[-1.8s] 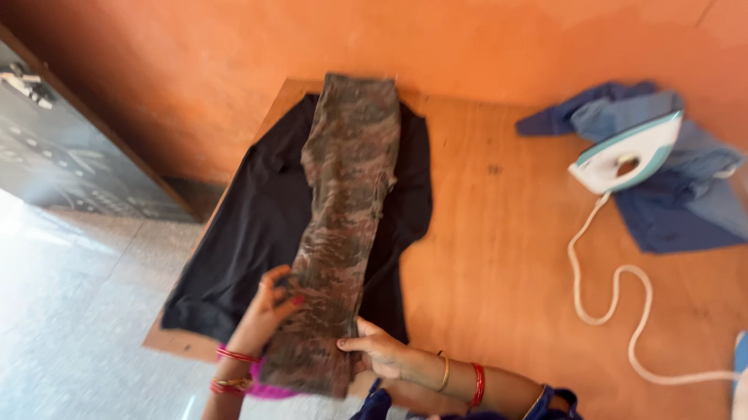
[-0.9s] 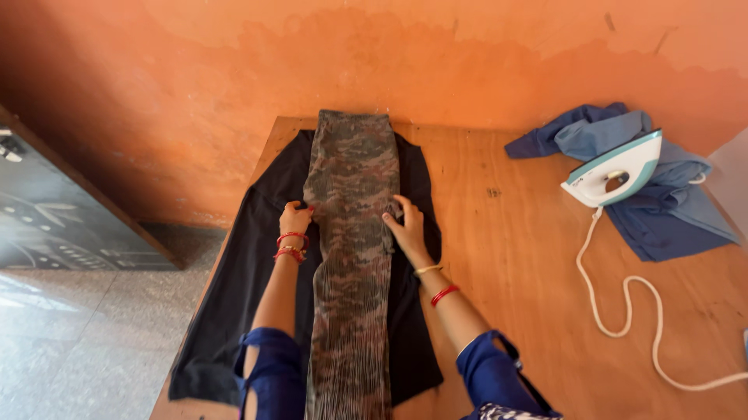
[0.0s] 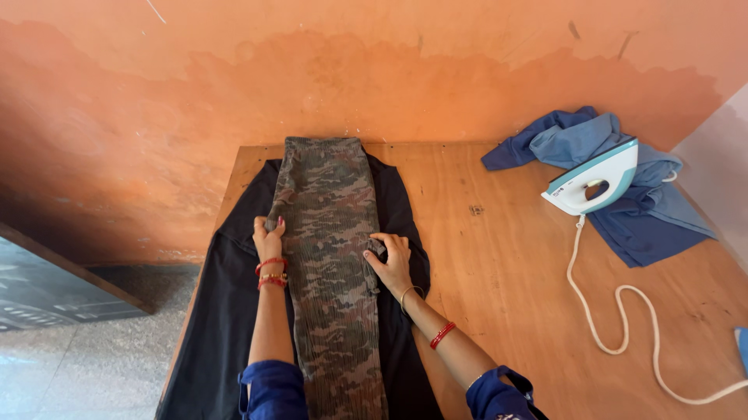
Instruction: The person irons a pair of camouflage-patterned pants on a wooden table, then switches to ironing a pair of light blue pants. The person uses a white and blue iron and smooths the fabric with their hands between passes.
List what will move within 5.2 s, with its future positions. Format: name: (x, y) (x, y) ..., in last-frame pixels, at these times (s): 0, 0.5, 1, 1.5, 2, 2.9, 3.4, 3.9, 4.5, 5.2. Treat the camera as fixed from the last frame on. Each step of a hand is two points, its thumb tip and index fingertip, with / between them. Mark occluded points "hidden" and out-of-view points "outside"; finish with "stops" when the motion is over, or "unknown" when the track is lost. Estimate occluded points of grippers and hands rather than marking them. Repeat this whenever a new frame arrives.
camouflage pants: (331, 264) (330, 267) (336, 289) (337, 331) (344, 376) (335, 328) (430, 193) stops
white and blue iron: (594, 183) (594, 183) (594, 183) (594, 183) (594, 183) (594, 183) (594, 183) (594, 183) (582, 181) (728, 271)
left hand: (282, 220)/(271, 222) (282, 234)/(260, 230) (312, 308)/(295, 303) (311, 342)/(299, 331) (301, 389)/(302, 354) (357, 344)/(343, 310) (387, 337)/(367, 299) (369, 340)/(376, 312) (494, 275)/(505, 265) (518, 264)/(519, 260)
right hand: (364, 253)/(372, 238) (365, 254)/(372, 239) (365, 252)/(373, 232) (360, 376)/(364, 322) outside (393, 417)/(379, 359) outside/(436, 411) (486, 279)/(492, 252) (576, 195)/(579, 191) (713, 279)/(711, 289)

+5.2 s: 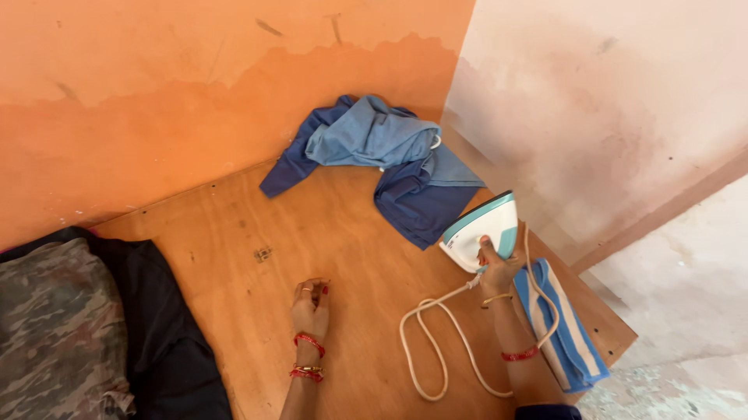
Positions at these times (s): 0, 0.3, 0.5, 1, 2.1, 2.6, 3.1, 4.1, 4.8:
white and blue iron: (483, 233) (483, 219) (483, 215) (488, 211) stops
light blue pants: (380, 138) (380, 138) (380, 138) (380, 138) (393, 147) (325, 295) (342, 281) (322, 294) (340, 309)
left hand: (324, 288)/(325, 282) (324, 289)/(325, 284) (325, 291)/(326, 286) (324, 287)/(325, 282) (324, 281)/(327, 278) (313, 287)/(321, 286) (313, 294)/(313, 285) (298, 299)/(281, 274) (284, 309)/(259, 270)
right hand: (481, 237)/(483, 245) (486, 220)/(490, 224) (483, 218)/(486, 220) (418, 206)/(434, 189) (331, 126)/(342, 124) (280, 266)/(284, 260) unknown

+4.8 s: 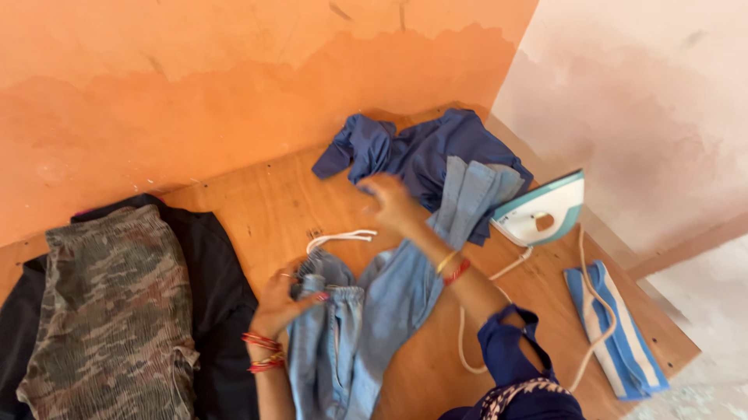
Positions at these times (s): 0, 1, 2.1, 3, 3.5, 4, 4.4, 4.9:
light blue pants: (380, 303) (386, 291) (378, 306) (347, 327) (352, 333) (279, 360) (297, 277) (337, 265)
dark blue garment: (421, 152) (382, 90) (391, 132) stops
left hand: (324, 297)/(302, 256) (333, 295)/(317, 269) (285, 277)/(270, 266) (270, 274)/(271, 261) (262, 295)/(259, 275) outside (11, 238)/outside (225, 254)/(214, 233)
right hand: (362, 213)/(360, 187) (454, 59)/(465, 40) (423, 223)/(425, 197) (397, 255)/(395, 237) (434, 248)/(453, 231) (490, 218)/(496, 223) (559, 128)/(559, 130) (403, 189)/(401, 181)

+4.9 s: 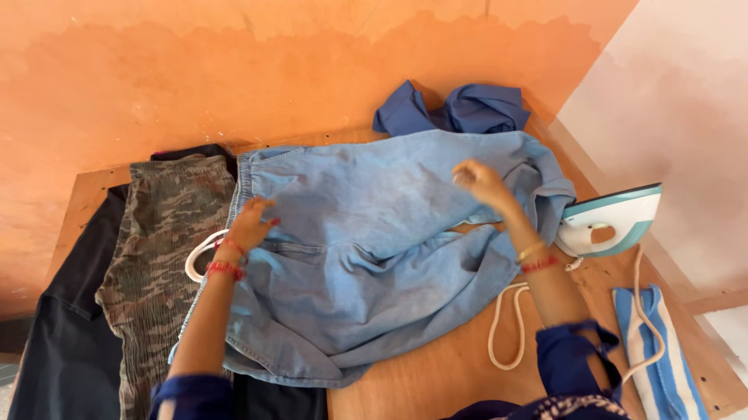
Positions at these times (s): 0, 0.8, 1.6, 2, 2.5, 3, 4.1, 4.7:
white and blue iron: (605, 224) (605, 224) (605, 224) (605, 224) (611, 226) (635, 199) (338, 186) (408, 236)
light blue pants: (380, 245) (393, 267) stops
left hand: (279, 220)/(272, 199) (305, 409)/(317, 393) (287, 245)/(281, 232) (282, 251)/(278, 237) (286, 246)/(277, 247) (282, 249)/(275, 249) (268, 259)/(264, 240) (267, 255)/(260, 240)
right hand: (455, 180)/(454, 172) (512, 333)/(516, 317) (486, 225)/(483, 217) (476, 229)/(479, 224) (594, 226)/(624, 233) (631, 164)/(658, 160) (321, 180)/(327, 163) (390, 235)/(389, 219)

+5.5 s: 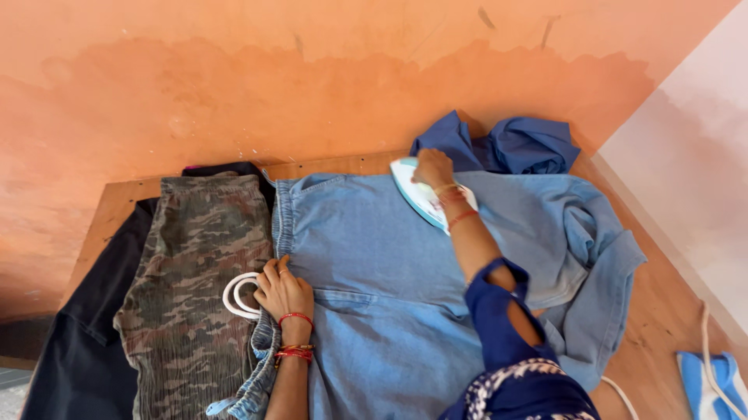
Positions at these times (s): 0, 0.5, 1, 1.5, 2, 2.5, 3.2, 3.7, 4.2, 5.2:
white and blue iron: (430, 196) (408, 200) (394, 229) (352, 206) (385, 196) (438, 254) (354, 195) (370, 201) (392, 207) (352, 198)
left hand: (291, 278)/(283, 258) (292, 279)/(283, 258) (294, 275)/(282, 257) (297, 279)/(281, 256) (296, 275)/(279, 251) (318, 197)/(313, 174) (289, 189)/(288, 176) (294, 185)/(278, 178) (302, 181)/(296, 170) (281, 192)/(279, 174)
right hand: (412, 184)/(421, 167) (394, 191)/(401, 177) (379, 226)/(385, 208) (333, 194)/(340, 180) (364, 193)/(373, 182) (424, 250)/(425, 238) (334, 180)/(345, 164) (353, 195)/(357, 177) (376, 200)/(378, 181) (339, 184)/(345, 164)

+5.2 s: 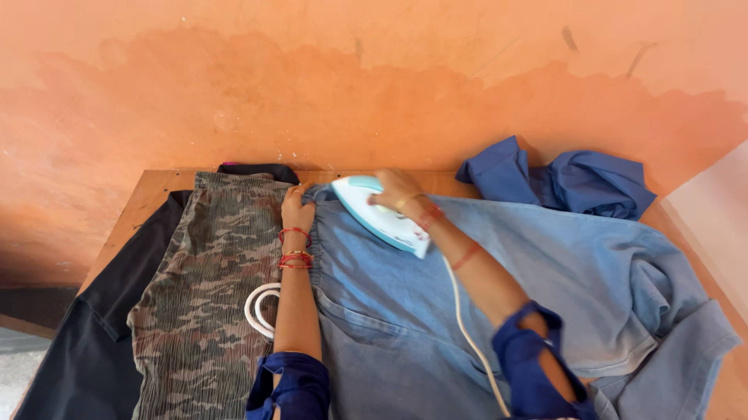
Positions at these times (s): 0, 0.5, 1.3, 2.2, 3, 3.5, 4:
white and blue iron: (381, 216) (374, 205) (407, 214) (501, 280) (453, 298) (414, 269) (398, 264)
left hand: (309, 203)/(310, 184) (308, 205)/(309, 184) (308, 207)/(309, 186) (309, 206)/(311, 187) (312, 206)/(301, 184) (315, 271)/(314, 252) (306, 274)/(302, 256)
right hand: (370, 203)/(379, 182) (362, 200)/(362, 180) (394, 203)/(400, 186) (499, 282)/(491, 261) (439, 293)/(440, 277) (404, 262)/(411, 242) (387, 259)/(396, 248)

